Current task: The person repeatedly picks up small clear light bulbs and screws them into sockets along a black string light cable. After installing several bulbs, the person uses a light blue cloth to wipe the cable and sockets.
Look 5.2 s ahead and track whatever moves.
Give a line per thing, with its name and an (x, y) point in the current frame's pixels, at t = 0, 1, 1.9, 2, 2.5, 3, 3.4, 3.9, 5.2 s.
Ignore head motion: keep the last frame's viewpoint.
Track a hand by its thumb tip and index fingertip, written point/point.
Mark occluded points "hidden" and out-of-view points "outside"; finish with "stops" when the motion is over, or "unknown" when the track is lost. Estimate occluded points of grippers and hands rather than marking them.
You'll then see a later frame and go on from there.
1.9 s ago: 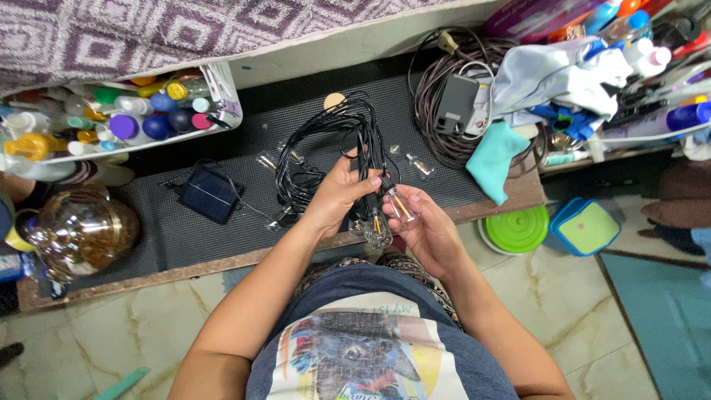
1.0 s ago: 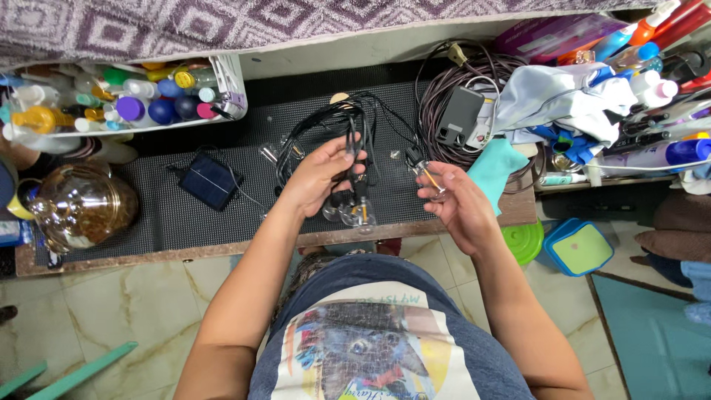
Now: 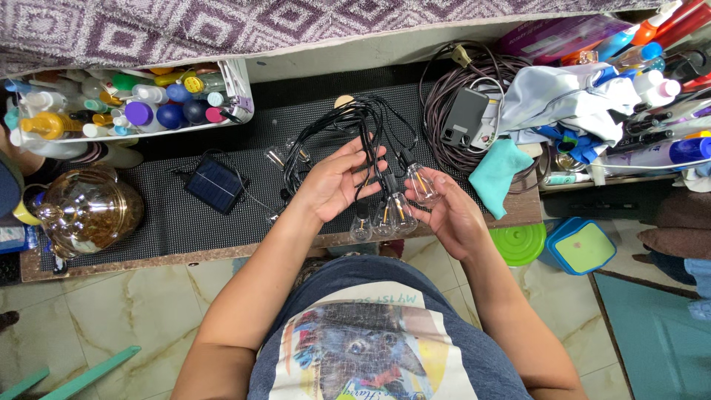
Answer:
black string light cable: (332, 144) (328, 161) (335, 168) stops
small clear light bulb: (422, 186) (419, 200) (421, 200) (423, 198) (428, 196) (426, 195) (429, 200) (432, 202) (424, 183)
left hand: (362, 153)/(374, 137) (369, 162)/(364, 142) (399, 174)/(409, 177) (402, 175)/(410, 176) (406, 170)/(414, 173) (409, 174)/(411, 170) (408, 172)/(409, 167) (414, 177)/(416, 178) (404, 165)/(404, 162)
right hand: (439, 177)/(421, 171) (424, 195)/(419, 190) (439, 190)/(414, 188) (435, 193)/(421, 186) (419, 201)/(424, 181) (421, 198)/(420, 191) (414, 202)/(424, 184) (417, 203)/(424, 188) (410, 188)/(422, 165)

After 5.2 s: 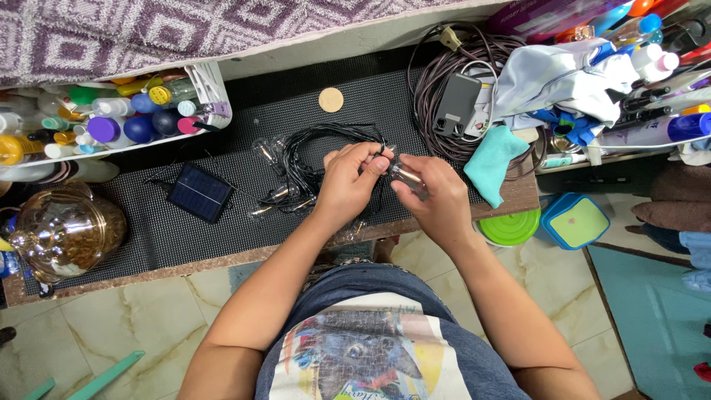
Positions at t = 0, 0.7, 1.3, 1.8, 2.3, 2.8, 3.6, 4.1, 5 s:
right hand: (395, 183)/(406, 159) (400, 183)/(403, 157) (414, 175)/(410, 159) (405, 189)/(415, 163) (414, 185)/(415, 163) (411, 194)/(424, 154) (412, 194)/(418, 169) (425, 180)/(417, 162) (424, 185)/(428, 151)

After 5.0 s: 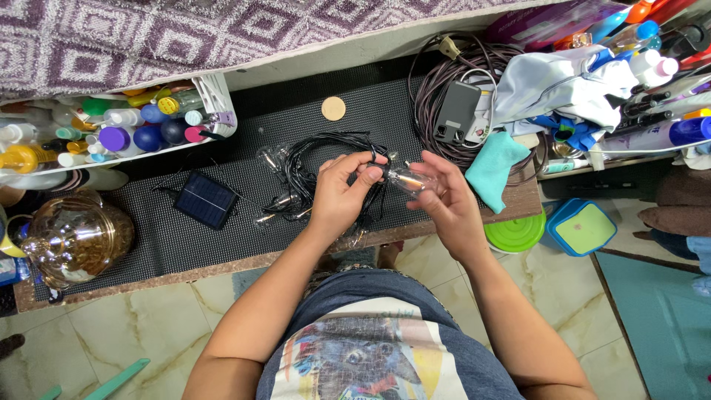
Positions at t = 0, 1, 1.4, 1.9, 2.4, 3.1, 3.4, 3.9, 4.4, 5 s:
small clear light bulb: (412, 181) (415, 181) (418, 181) (431, 172) (429, 167) (422, 173) (418, 177) (418, 177) (418, 177) hidden
small clear light bulb: hidden hidden hidden (359, 230) (359, 230) (359, 230) (359, 230) (357, 232) (388, 211) (398, 203)
left hand: (383, 171)/(384, 161) (388, 173)/(388, 163) (382, 167)/(384, 158) (373, 164)/(374, 153) (369, 170)/(371, 158) (359, 161)/(364, 149) (356, 173)/(363, 162) (346, 176)/(353, 167) (344, 172)/(350, 160) (379, 162)/(386, 175)
right hand: (422, 191)/(425, 157) (430, 186)/(425, 165) (430, 188)/(428, 169) (426, 180)/(435, 165) (421, 172)/(436, 159) (420, 176)/(426, 171) (362, 222)/(380, 212) (360, 226)/(372, 210) (392, 194)/(392, 179) (395, 181)/(394, 171)

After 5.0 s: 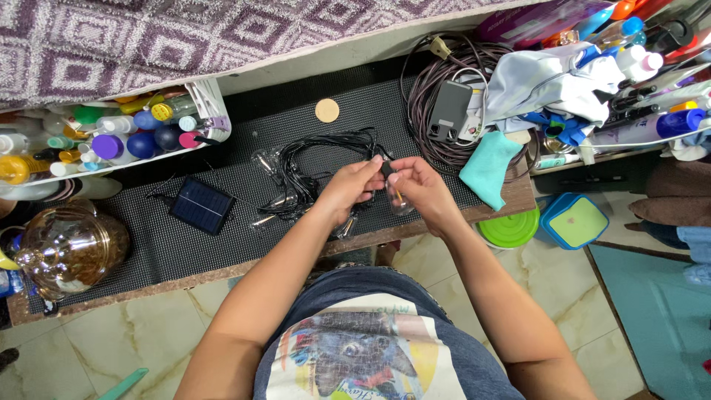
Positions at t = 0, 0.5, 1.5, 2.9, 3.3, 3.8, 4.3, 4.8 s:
small clear light bulb: (399, 199) (397, 183) (400, 175) (405, 179) stops
left hand: (377, 159)/(385, 173) (372, 150)/(384, 147) stops
right hand: (394, 178)/(393, 168) (391, 195)/(401, 170) (392, 187)/(404, 158) (394, 187)/(402, 160) (406, 177)/(404, 163) (397, 187)/(406, 161) (414, 176)/(410, 162) (398, 187)/(407, 162)

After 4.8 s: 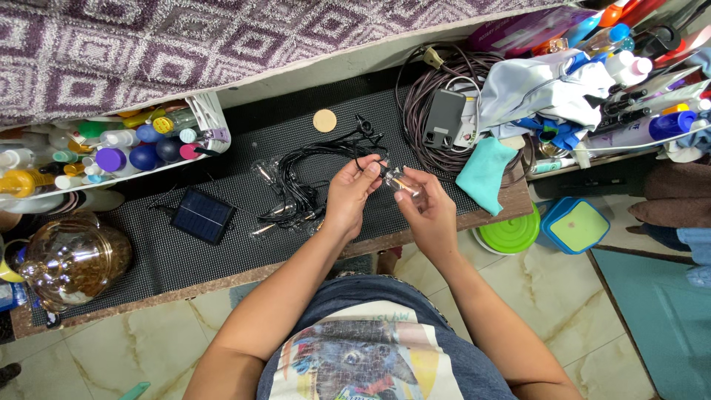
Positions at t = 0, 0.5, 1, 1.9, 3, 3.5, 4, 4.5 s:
small clear light bulb: (404, 187) (402, 186) (408, 188) (406, 187) (405, 188) (401, 189) (407, 189) (440, 193)
right hand: (397, 195)/(405, 170) (412, 186)/(405, 173) (399, 198)/(408, 173) (401, 195)/(407, 172) (401, 202)/(410, 176) (416, 190)/(415, 172) (413, 201)/(416, 178) (436, 199)/(445, 185)

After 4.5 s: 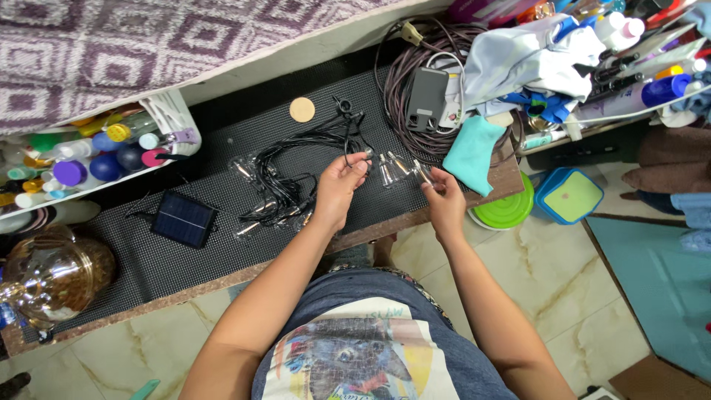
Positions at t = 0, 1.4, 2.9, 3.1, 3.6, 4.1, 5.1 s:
black string light cable: (298, 172) (294, 171) (289, 187) (294, 186) (293, 177) stops
small clear light bulb: (427, 179) (402, 167) (394, 176) stops
small clear light bulb: hidden (329, 233) (329, 233) (334, 232) (351, 209) (368, 208) (379, 207)
left hand: (363, 164)/(366, 157) (343, 164)/(345, 157) (318, 226)/(317, 208) (320, 221)/(318, 204) (332, 203)/(326, 189) (350, 183)/(360, 186) (358, 180)/(358, 175)
right hand: (424, 184)/(433, 169) (402, 176)/(416, 168) (331, 227)/(337, 213) (334, 217)/(341, 204) (343, 188)/(343, 175) (365, 187)/(362, 179) (380, 202)/(376, 196)

